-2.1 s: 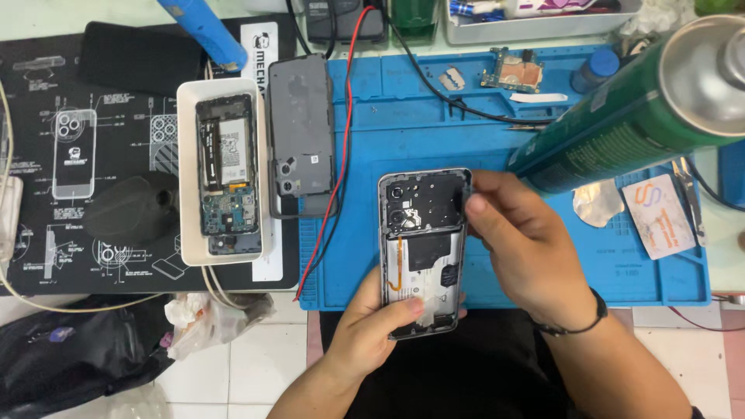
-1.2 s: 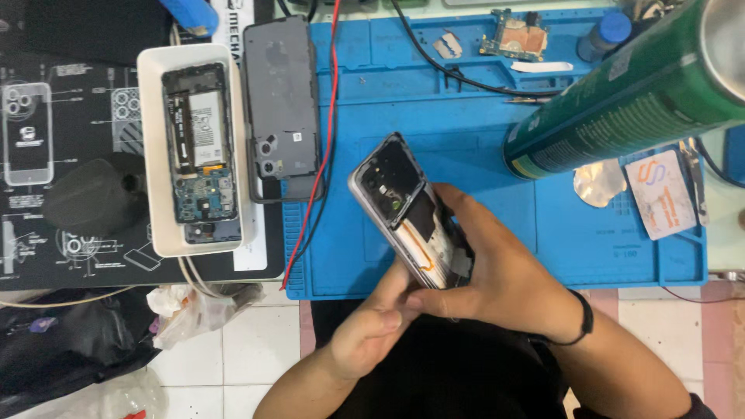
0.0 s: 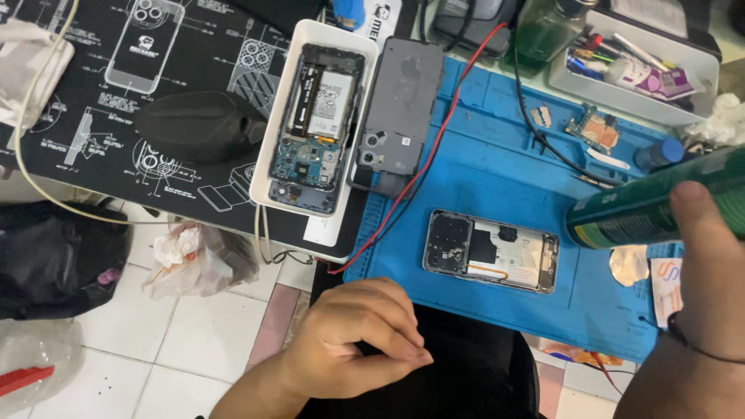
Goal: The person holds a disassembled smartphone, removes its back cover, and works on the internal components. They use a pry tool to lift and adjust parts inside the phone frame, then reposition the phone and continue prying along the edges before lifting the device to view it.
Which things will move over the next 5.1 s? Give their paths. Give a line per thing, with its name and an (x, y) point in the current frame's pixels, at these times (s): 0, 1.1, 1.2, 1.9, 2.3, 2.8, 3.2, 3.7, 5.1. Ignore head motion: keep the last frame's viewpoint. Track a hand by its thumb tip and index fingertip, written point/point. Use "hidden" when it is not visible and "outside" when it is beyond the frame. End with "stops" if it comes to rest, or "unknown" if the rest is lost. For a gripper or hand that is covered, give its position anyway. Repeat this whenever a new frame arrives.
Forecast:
opened Vivo smartphone: (490, 251) (490, 251) (490, 251) (489, 267) (485, 269) (483, 272) (482, 275) (473, 280) (473, 279)
green spray can: (658, 204) (199, 79) stops
left hand: (427, 368)/(402, 354) (441, 360)/(435, 318) (451, 344)/(446, 292) (479, 275)/(479, 239) (467, 276)/(470, 248) (463, 281)/(464, 253) (452, 278)/(452, 263) (431, 280)/(443, 270) (440, 282)/(433, 276)

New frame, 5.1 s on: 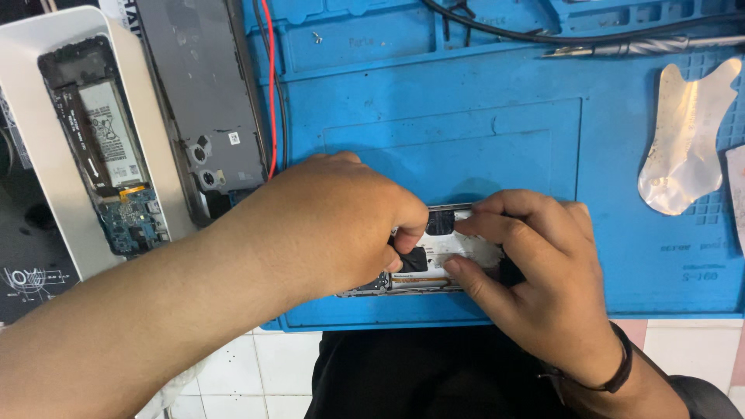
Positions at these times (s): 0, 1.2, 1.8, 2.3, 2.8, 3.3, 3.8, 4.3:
opened Vivo smartphone: (433, 251) (453, 247) (446, 236) (467, 243) (451, 241) (432, 244) (421, 243) (432, 242)
left hand: (393, 268)/(382, 262) (412, 259)/(425, 245) (435, 265)/(450, 262) (426, 268)/(432, 249) (406, 260)/(411, 247) (386, 272)/(393, 256) (370, 283)/(383, 264) (394, 315)/(380, 262)
right hand: (450, 265)/(468, 228) (455, 263)/(471, 224) (455, 256)/(469, 218) (454, 257)/(464, 215) (446, 259)/(461, 214) (442, 257)/(454, 214) (449, 255)/(463, 212) (466, 259)/(487, 220)

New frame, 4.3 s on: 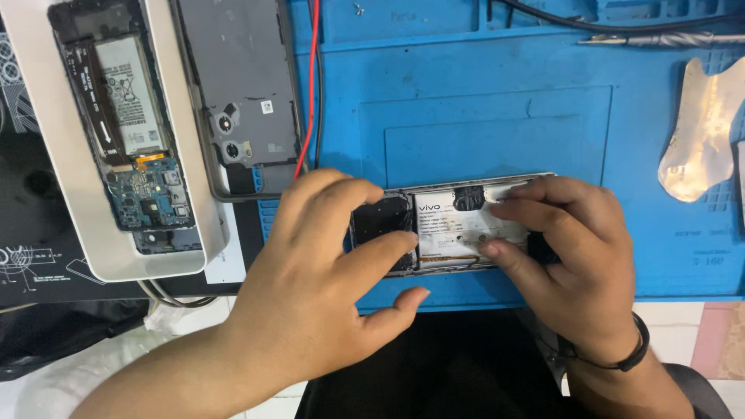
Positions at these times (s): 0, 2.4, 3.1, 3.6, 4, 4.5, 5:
opened Vivo smartphone: (452, 226) (481, 183) (481, 183) (481, 183) (481, 183) (483, 186) (481, 191)
slim metal screwdriver: (669, 40) (669, 40) (647, 27) (637, 70) outside (485, 148) (463, 149)
right hand: (479, 245)/(503, 206) (670, 200)/(662, 219) (667, 44)/(679, 17) (657, 61)/(662, 48) (668, 43)/(683, 3) (534, 145)/(531, 108) (517, 127)/(516, 108)

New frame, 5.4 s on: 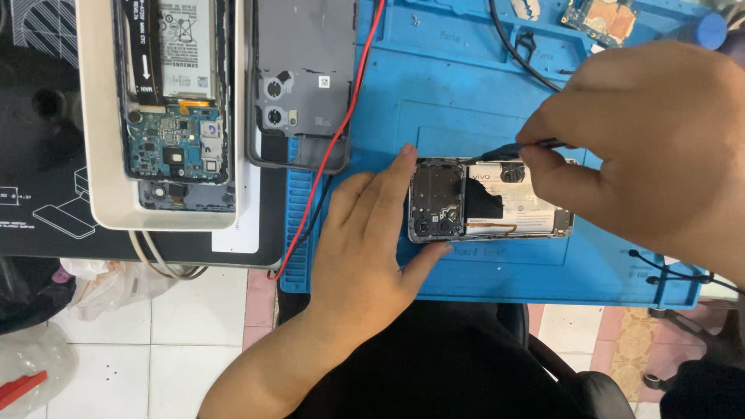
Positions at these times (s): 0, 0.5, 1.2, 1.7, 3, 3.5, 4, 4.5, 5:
opened Vivo smartphone: (490, 199) (491, 202) (490, 198) (489, 198) (477, 202) (488, 202) (490, 207) (489, 207) (463, 211)
slim metal screwdriver: (516, 149) (466, 158) (515, 141) (513, 135) (475, 147) (477, 128) (452, 152) (481, 135) (433, 159)
left hand: (446, 251)/(407, 149) (443, 249)/(403, 150) (440, 246)/(406, 147) (444, 246)/(406, 145) (444, 245)/(405, 146) (440, 244)/(399, 141) (414, 223)/(373, 148) (436, 248)/(385, 169) (439, 250)/(381, 148)
right hand: (533, 148)/(538, 135) (496, 165)/(522, 114) (511, 157)/(496, 110) (514, 144)/(526, 118) (480, 159)/(530, 143) (475, 148)/(463, 93) (470, 167)/(474, 123) (470, 142)/(488, 125) (451, 156)/(477, 141)

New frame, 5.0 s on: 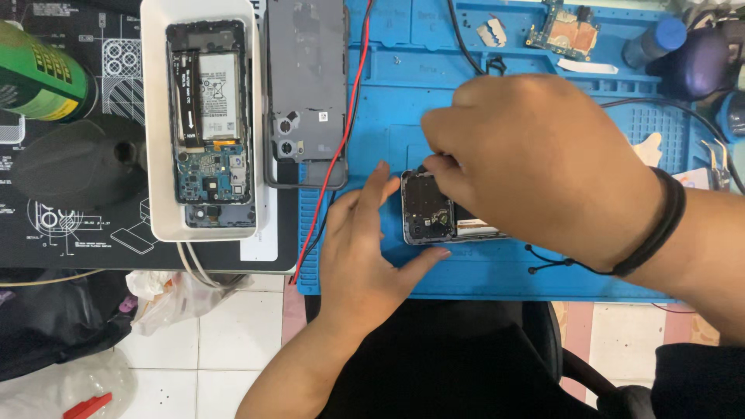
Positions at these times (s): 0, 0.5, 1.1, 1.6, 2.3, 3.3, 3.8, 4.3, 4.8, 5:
opened Vivo smartphone: (454, 214) (463, 212) (445, 221) (451, 212) (423, 213) (426, 221) (432, 218) (452, 209) (433, 221) (430, 222)
slim metal screwdriver: (423, 170) (424, 167) (425, 164) (474, 184) hidden hidden hidden (476, 166) hidden hidden
right hand: (437, 166)/(458, 151) (432, 167)/(424, 129) (420, 182)/(420, 134) (461, 206)/(469, 180) (437, 213)/(453, 196) (434, 233)/(421, 182) (450, 214)/(442, 192) (463, 185)/(475, 165) (446, 206)/(441, 175) (448, 203)/(435, 175)

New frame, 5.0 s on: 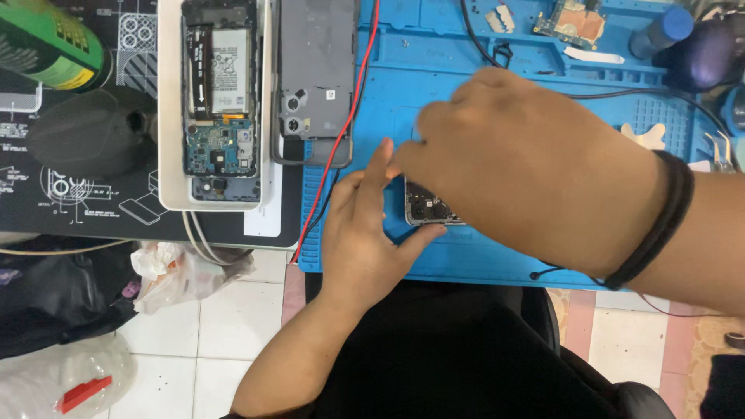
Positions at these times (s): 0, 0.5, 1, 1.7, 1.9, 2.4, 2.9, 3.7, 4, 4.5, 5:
opened Vivo smartphone: (431, 206) (443, 199) (482, 188) (485, 186) (485, 186) (485, 186) (483, 188) (431, 202) (440, 199) (444, 199) (480, 188)
slim metal screwdriver: hidden hidden (474, 149) (472, 143) (475, 151) (479, 160) (478, 160) hidden hidden hidden (499, 160)
right hand: (450, 187)/(438, 160) (454, 189)/(427, 150) (479, 161)/(470, 145) (483, 126)/(500, 145) (482, 134)/(494, 145) (484, 148)/(499, 152) (477, 151)/(508, 145) (450, 197)/(447, 162) (442, 190)/(432, 146) (460, 187)/(441, 153) (495, 173)/(511, 150)

